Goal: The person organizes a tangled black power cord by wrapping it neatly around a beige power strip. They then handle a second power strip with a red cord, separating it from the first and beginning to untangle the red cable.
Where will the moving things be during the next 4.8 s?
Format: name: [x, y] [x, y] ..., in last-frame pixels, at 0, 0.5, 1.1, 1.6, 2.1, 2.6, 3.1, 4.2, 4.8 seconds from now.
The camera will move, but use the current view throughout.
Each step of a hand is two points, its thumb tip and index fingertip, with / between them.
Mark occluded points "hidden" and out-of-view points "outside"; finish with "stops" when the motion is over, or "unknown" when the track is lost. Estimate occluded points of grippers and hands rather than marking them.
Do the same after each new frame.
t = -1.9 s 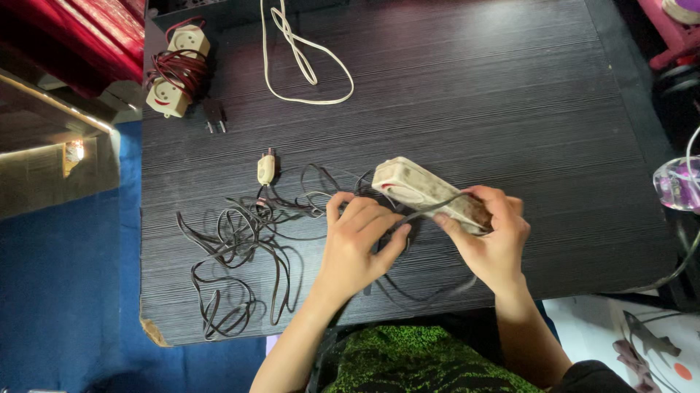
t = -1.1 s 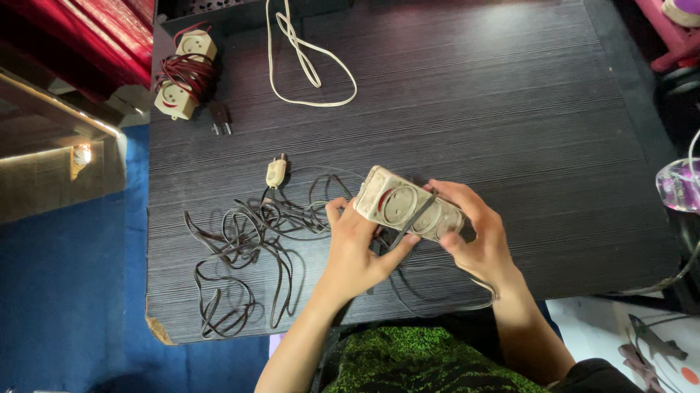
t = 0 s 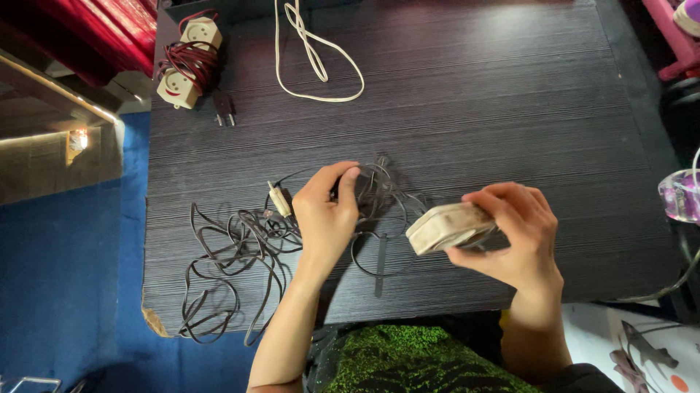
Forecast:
beige power strip: [451, 227] [508, 197] [510, 188] [516, 173] [489, 176] [437, 204] stops
tangled black power cord: [254, 240] [295, 218] [267, 232] [267, 232] [267, 232] [268, 229] [342, 206] [335, 199] [288, 214]
left hand: [353, 170]/[352, 164] [223, 160]/[236, 159] [330, 181]/[318, 159] [412, 201]/[401, 162] [411, 202]/[403, 163] [413, 209]/[413, 178] [318, 179]/[323, 160] [287, 178]/[264, 138] [361, 208]/[382, 182]
right hand: [450, 238]/[470, 202] [485, 208]/[523, 180] [497, 205]/[509, 177] [500, 192]/[527, 169] [473, 182]/[521, 148] [442, 184]/[440, 179] [508, 146]/[500, 146] [480, 201]/[473, 192] [422, 236]/[449, 184]

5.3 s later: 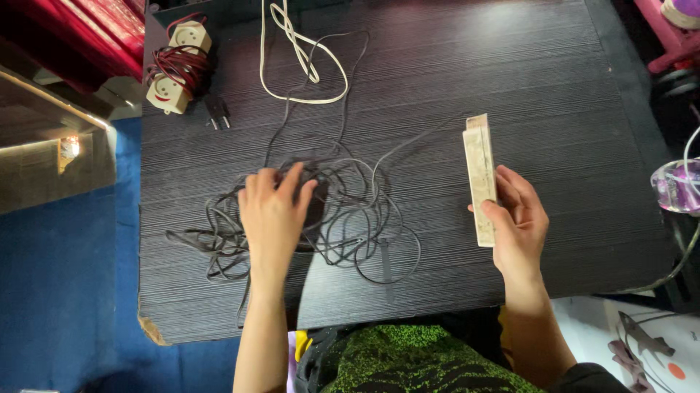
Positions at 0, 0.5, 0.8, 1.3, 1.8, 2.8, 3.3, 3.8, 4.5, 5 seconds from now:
beige power strip: [480, 180] [454, 220] [468, 222] [495, 202] [574, 179] [483, 198] [445, 203] [475, 174] [435, 243] [440, 204]
tangled black power cord: [312, 213] [274, 211] [274, 212] [273, 217] [273, 216] [268, 211] [262, 210] [273, 211] [269, 210] [268, 209]
left hand: [313, 184]/[298, 166] [412, 247]/[419, 212] [444, 255]/[450, 228] [438, 269]/[435, 247] [356, 226]/[355, 223] [413, 259]/[430, 219] [381, 210]/[361, 223] [434, 261]/[434, 251] [393, 199]/[394, 187] [416, 226]/[410, 225]
right hand: [489, 203]/[502, 170] [463, 259]/[472, 206] [461, 231]/[451, 190] [514, 185]/[498, 162] [636, 172]/[603, 135] [529, 171]/[473, 178] [444, 207]/[445, 192] [504, 190]/[492, 171] [456, 242]/[449, 215] [438, 221]/[454, 197]

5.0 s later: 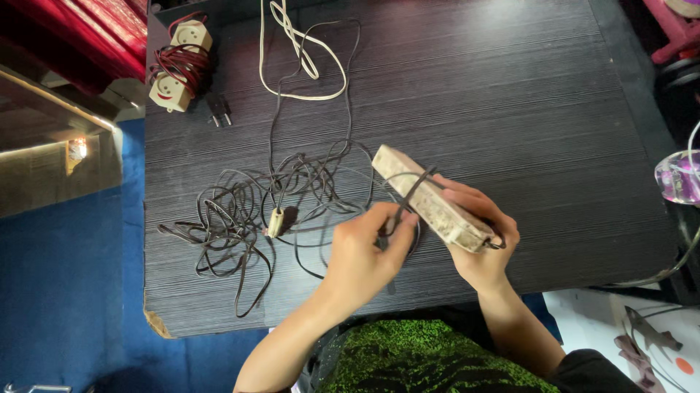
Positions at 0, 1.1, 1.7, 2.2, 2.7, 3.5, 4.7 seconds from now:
beige power strip: [431, 200] [465, 228] [491, 187] [490, 224] [452, 248] [458, 203] [448, 207]
left hand: [411, 223]/[405, 222] [384, 198]/[381, 187] [437, 255]/[435, 253] [429, 224]/[428, 216] [388, 193]/[388, 180] [418, 239]/[430, 214] [383, 200]/[374, 202]
right hand: [433, 218]/[447, 193] [506, 214]/[491, 184] [492, 209]/[524, 183] [541, 203]/[509, 187] [450, 263]/[449, 247] [510, 190]/[493, 170] [436, 243]/[473, 224]

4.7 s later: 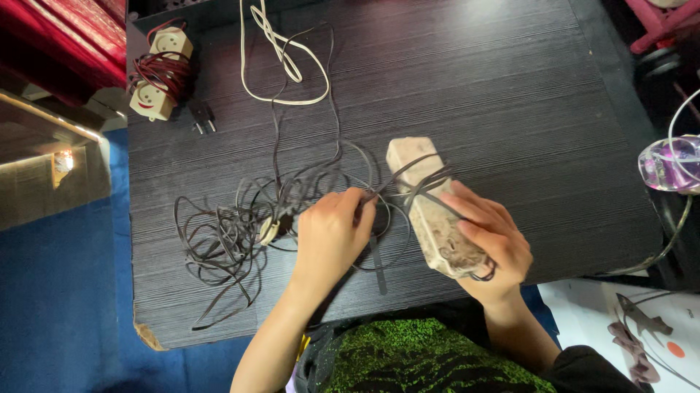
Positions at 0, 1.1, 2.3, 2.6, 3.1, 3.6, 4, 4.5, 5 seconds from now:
beige power strip: [435, 206] [392, 215] [511, 202] [497, 210] [498, 223] [416, 215] [429, 193] [457, 175] [489, 176]
tangled black power cord: [257, 224] [266, 229] [273, 220] [261, 205] [286, 206] [299, 209] [303, 214] [321, 180] [338, 177]
left hand: [372, 201]/[363, 203] [404, 248]/[381, 191] [322, 187]/[320, 176] [299, 165]/[290, 152] [389, 221]/[386, 207] [375, 218]/[383, 197] [389, 203]/[378, 198] [342, 185]/[345, 161] [361, 191]/[351, 148]
right hand: [425, 242]/[460, 223] [419, 272]/[431, 205] [506, 229]/[478, 215] [498, 230]/[474, 189] [511, 247]/[456, 209] [441, 236]/[422, 182] [451, 220]/[434, 163] [463, 197]/[474, 151] [464, 190]/[506, 147]

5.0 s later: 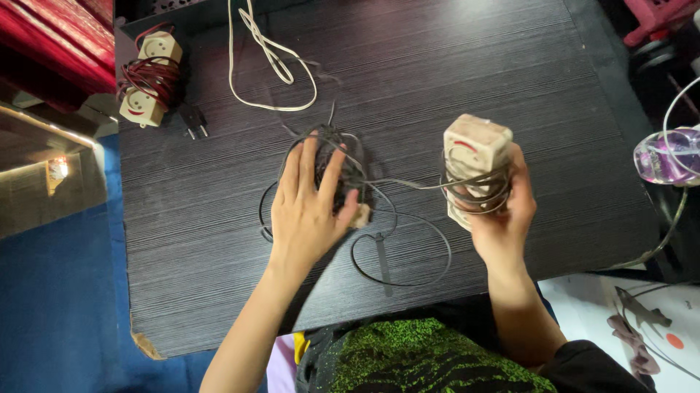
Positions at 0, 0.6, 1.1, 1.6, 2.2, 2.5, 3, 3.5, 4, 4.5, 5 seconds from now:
beige power strip: [477, 172] [428, 203] [507, 161] [495, 173] [509, 177] [487, 190] [429, 283] [385, 266] [391, 205] [417, 187] [447, 191]
tangled black power cord: [326, 180] [349, 186] [310, 180] [234, 159] [264, 181] [267, 180] [270, 184] [262, 189] [271, 206] [313, 212] [312, 211]
left hand: [350, 193]/[338, 150] [377, 211]/[351, 169] [330, 202]/[310, 161] [260, 184]/[231, 141] [287, 207]/[254, 150] [339, 229]/[319, 177] [384, 213]/[376, 206] [356, 200]/[354, 191] [362, 213]/[355, 201] [384, 226]/[380, 216] [389, 257]/[377, 232]
right hand: [453, 188]/[492, 143] [423, 227]/[403, 177] [511, 179]/[506, 172] [514, 167]/[485, 142] [527, 180]/[494, 144] [505, 191]/[466, 150] [443, 297]/[402, 248] [394, 285]/[369, 247] [397, 225]/[390, 176] [416, 213]/[438, 154] [459, 203]/[437, 170]

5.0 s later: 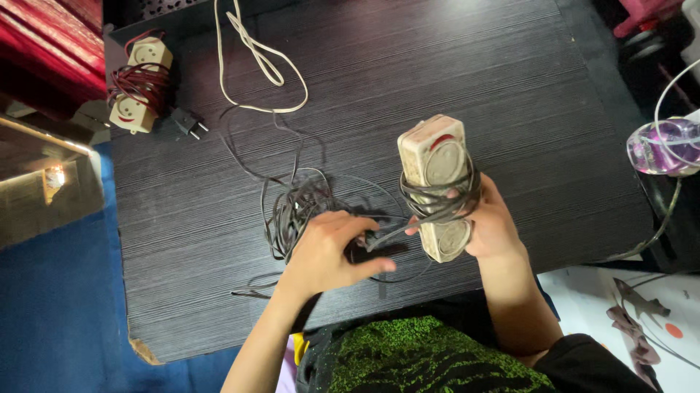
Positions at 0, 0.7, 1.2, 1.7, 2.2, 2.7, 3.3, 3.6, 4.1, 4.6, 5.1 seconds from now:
beige power strip: [437, 188] [386, 257] [400, 186] [423, 187] [414, 264] [383, 232] [382, 200] [384, 188] [415, 197] [394, 270] [380, 237]
tangled black power cord: [302, 213] [288, 207] [305, 209] [333, 204] [286, 193] [273, 199] [299, 213] [304, 215] [318, 211] [293, 188] [298, 189]
left hand: [381, 257]/[369, 231] [364, 213]/[346, 205] [365, 220]/[354, 209] [382, 227]/[382, 212] [326, 184]/[317, 174] [299, 186]/[298, 171] [356, 216]/[348, 210] [366, 225]/[355, 228] [361, 219]/[353, 213] [298, 175]/[299, 171] [303, 187]/[304, 185]
right hand: [449, 199]/[427, 167] [417, 260]/[368, 237] [410, 203]/[419, 164] [431, 217]/[434, 144] [439, 276]/[384, 229] [393, 249]/[365, 206] [383, 221]/[381, 166] [388, 211]/[390, 158] [436, 199]/[405, 172] [407, 276]/[360, 233] [402, 252]/[361, 211]

